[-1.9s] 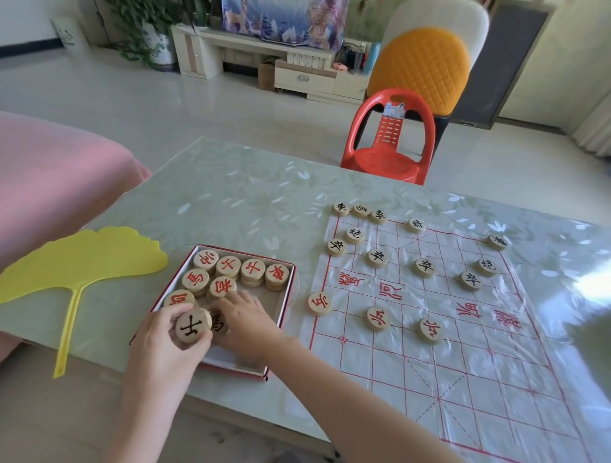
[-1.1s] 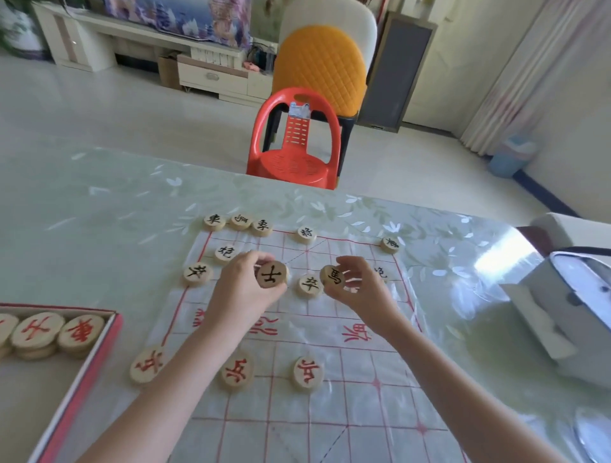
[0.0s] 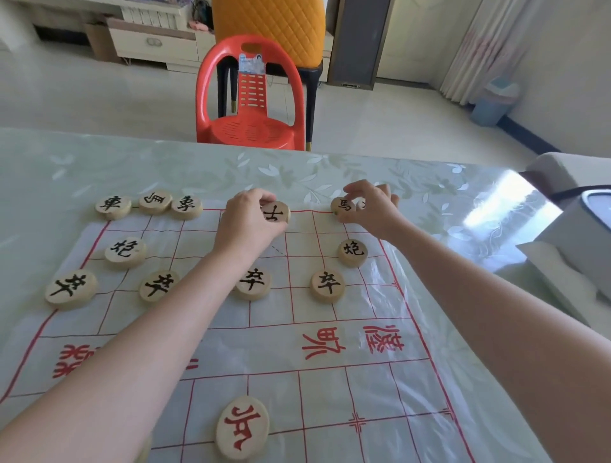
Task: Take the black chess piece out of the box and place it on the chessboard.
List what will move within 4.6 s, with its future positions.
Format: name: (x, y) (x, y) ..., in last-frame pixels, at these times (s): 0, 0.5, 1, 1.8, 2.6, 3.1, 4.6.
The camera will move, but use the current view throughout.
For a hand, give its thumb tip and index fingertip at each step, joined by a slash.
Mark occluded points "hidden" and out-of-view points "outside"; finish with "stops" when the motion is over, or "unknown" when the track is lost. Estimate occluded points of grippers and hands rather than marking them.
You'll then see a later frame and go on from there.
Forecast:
left hand: (287, 223)/(277, 199) (283, 217)/(270, 185) (289, 209)/(278, 192) outside outside outside unknown
right hand: (338, 211)/(345, 188) (329, 214)/(330, 195) (324, 222)/(319, 203) (183, 295)/(187, 258) outside outside outside

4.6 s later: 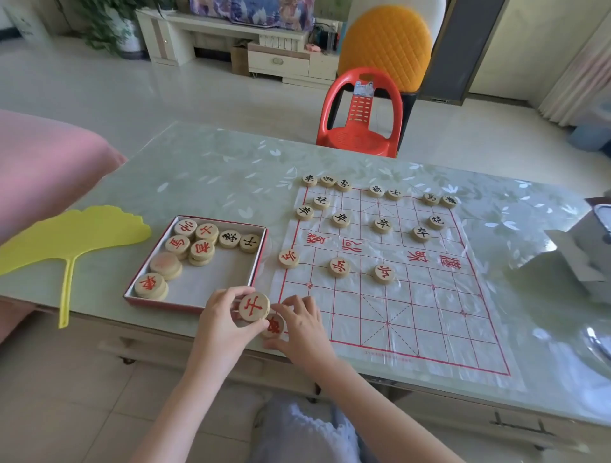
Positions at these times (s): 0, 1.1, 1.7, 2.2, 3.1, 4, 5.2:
red 士 chess piece: (253, 306) (366, 340) hidden hidden hidden (366, 339) (366, 339)
red 相 chess piece: (202, 248) (202, 248) (202, 248) (205, 249) (205, 259) (330, 334) hidden
black 象 chess piece: (229, 238) (229, 238) (229, 238) (229, 238) (240, 237) (396, 304) (379, 203)
left hand: (266, 324)/(256, 291) (389, 351)/(362, 316) (215, 271)/(209, 256) (216, 256)/(201, 241) (219, 269)/(206, 244) (344, 348)/(336, 315) (361, 224)/(358, 211)
right hand: (261, 338)/(270, 301) (391, 319)/(388, 302) (287, 265)/(282, 252) (245, 248)/(240, 236) (232, 241)/(240, 218) (385, 315)/(394, 288) (370, 206)/(379, 191)

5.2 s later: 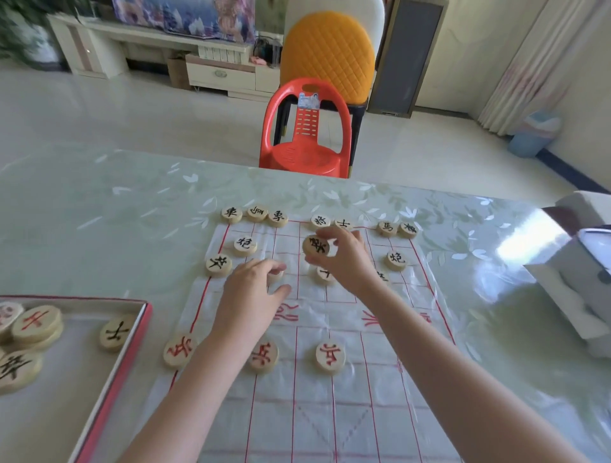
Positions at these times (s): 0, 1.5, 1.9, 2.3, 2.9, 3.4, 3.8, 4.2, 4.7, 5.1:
black 象 chess piece: (316, 247) (374, 219) (366, 224) stops
black 卒 chess piece: (14, 369) (14, 369) (14, 369) (14, 369) (14, 369) (14, 369) (14, 369) (28, 365) (47, 335) (256, 274)
black 士 chess piece: (116, 333) (116, 333) (116, 333) (116, 333) (116, 333) (116, 333) (116, 333) (113, 331) (155, 291) (310, 238)
left hand: (289, 283)/(285, 263) (294, 262)/(297, 251) (293, 263)/(297, 251) (289, 265)/(293, 253) (198, 334)/(203, 316) (2, 461)/(17, 427) outside (39, 374)/(15, 358) (88, 340)/(68, 314) (281, 285)/(266, 255)
right hand: (304, 253)/(316, 229) (366, 224)/(373, 205) (358, 228)/(365, 211) (355, 227)/(362, 209) (261, 307)/(268, 276) (82, 419)/(104, 366) (77, 387)/(92, 348) (115, 335)/(118, 314) (141, 300)/(159, 266) (300, 245)/(311, 222)

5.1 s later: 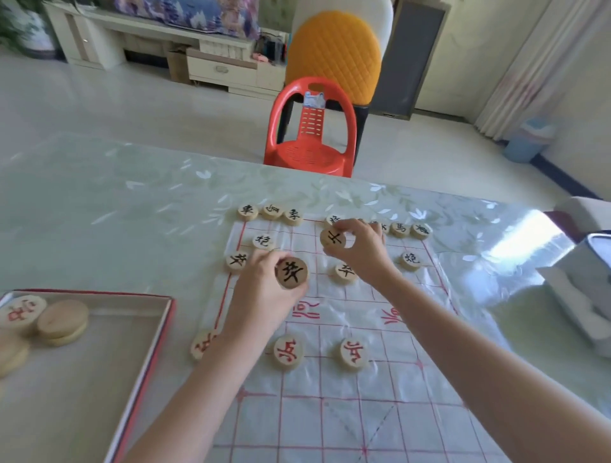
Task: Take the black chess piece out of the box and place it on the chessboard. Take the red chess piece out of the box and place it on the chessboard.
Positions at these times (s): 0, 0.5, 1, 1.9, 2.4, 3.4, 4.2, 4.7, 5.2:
black 卒 chess piece: (291, 272) (313, 264) (317, 268) (446, 281) stops
black 士 chess piece: (333, 238) (318, 211) (315, 219) stops
red 車 chess piece: hidden hidden hidden hidden hidden outside outside outside (49, 452)
red 兵 chess piece: hidden hidden hidden hidden hidden hidden outside outside (241, 385)
left hand: (311, 283)/(295, 253) (329, 271)/(320, 249) (334, 276)/(325, 252) (460, 287)/(445, 258) (462, 284)/(439, 257) outside outside outside (114, 448)/(84, 401)
right hand: (325, 244)/(334, 221) (316, 212)/(320, 198) (324, 218)/(327, 203) (469, 271)/(460, 260) (463, 279)/(457, 264) (161, 418)/(161, 379) outside outside (226, 410)/(246, 359)

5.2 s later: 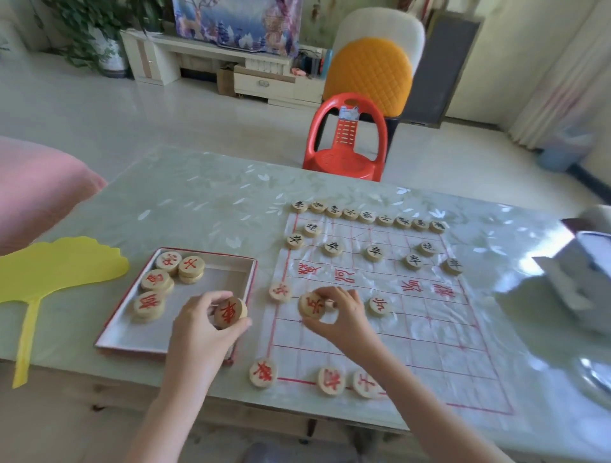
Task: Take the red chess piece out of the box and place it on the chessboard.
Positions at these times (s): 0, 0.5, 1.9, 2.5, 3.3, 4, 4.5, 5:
red 車 chess piece: (229, 312) (381, 338) (356, 377) (526, 408) (522, 412) stops
red 兵 chess piece: (312, 305) (444, 312) (438, 315) stops
red 相 chess piece: (148, 303) (148, 303) (148, 303) (148, 303) (148, 303) (157, 303) (130, 302) (123, 319)
left hand: (250, 323)/(235, 296) (404, 353)/(386, 319) (379, 395)/(362, 359) (552, 428)/(527, 386) (341, 358)/(336, 340) (157, 322)/(154, 303) (149, 307)/(124, 289) (140, 326)/(117, 302)
right hand: (303, 319)/(313, 294) (434, 313)/(447, 302) (460, 358)/(459, 340) (558, 388)/(554, 368) (447, 374)/(444, 354) (246, 328)/(245, 308) (187, 308)/(186, 286) (153, 313)/(161, 291)

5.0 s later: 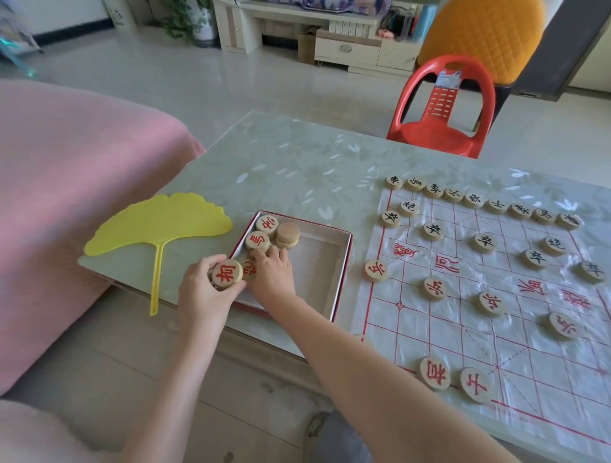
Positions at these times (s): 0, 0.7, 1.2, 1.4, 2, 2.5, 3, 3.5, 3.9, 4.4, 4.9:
red 相 chess piece: (226, 274) (356, 310) (381, 335) (397, 350) (433, 362) (576, 413) (579, 423) (591, 428) stops
red 炮 chess piece: (250, 269) (410, 297) (401, 302) stops
left hand: (244, 283)/(226, 257) (373, 329)/(358, 289) (400, 356)/(386, 312) (415, 374)/(403, 326) (451, 385)/(445, 338) (607, 446)/(591, 390) outside/(596, 395) (342, 313)/(341, 294) (278, 280)/(276, 263) (263, 245)/(255, 228) (269, 265)/(257, 242)
right hand: (252, 272)/(257, 253) (400, 303)/(412, 283) (410, 304)/(420, 279) (441, 318)/(443, 296) (527, 360)/(522, 337) outside outside (502, 354)/(493, 335) (379, 291)/(371, 274) (302, 247)/(298, 225) (290, 251)/(298, 226)

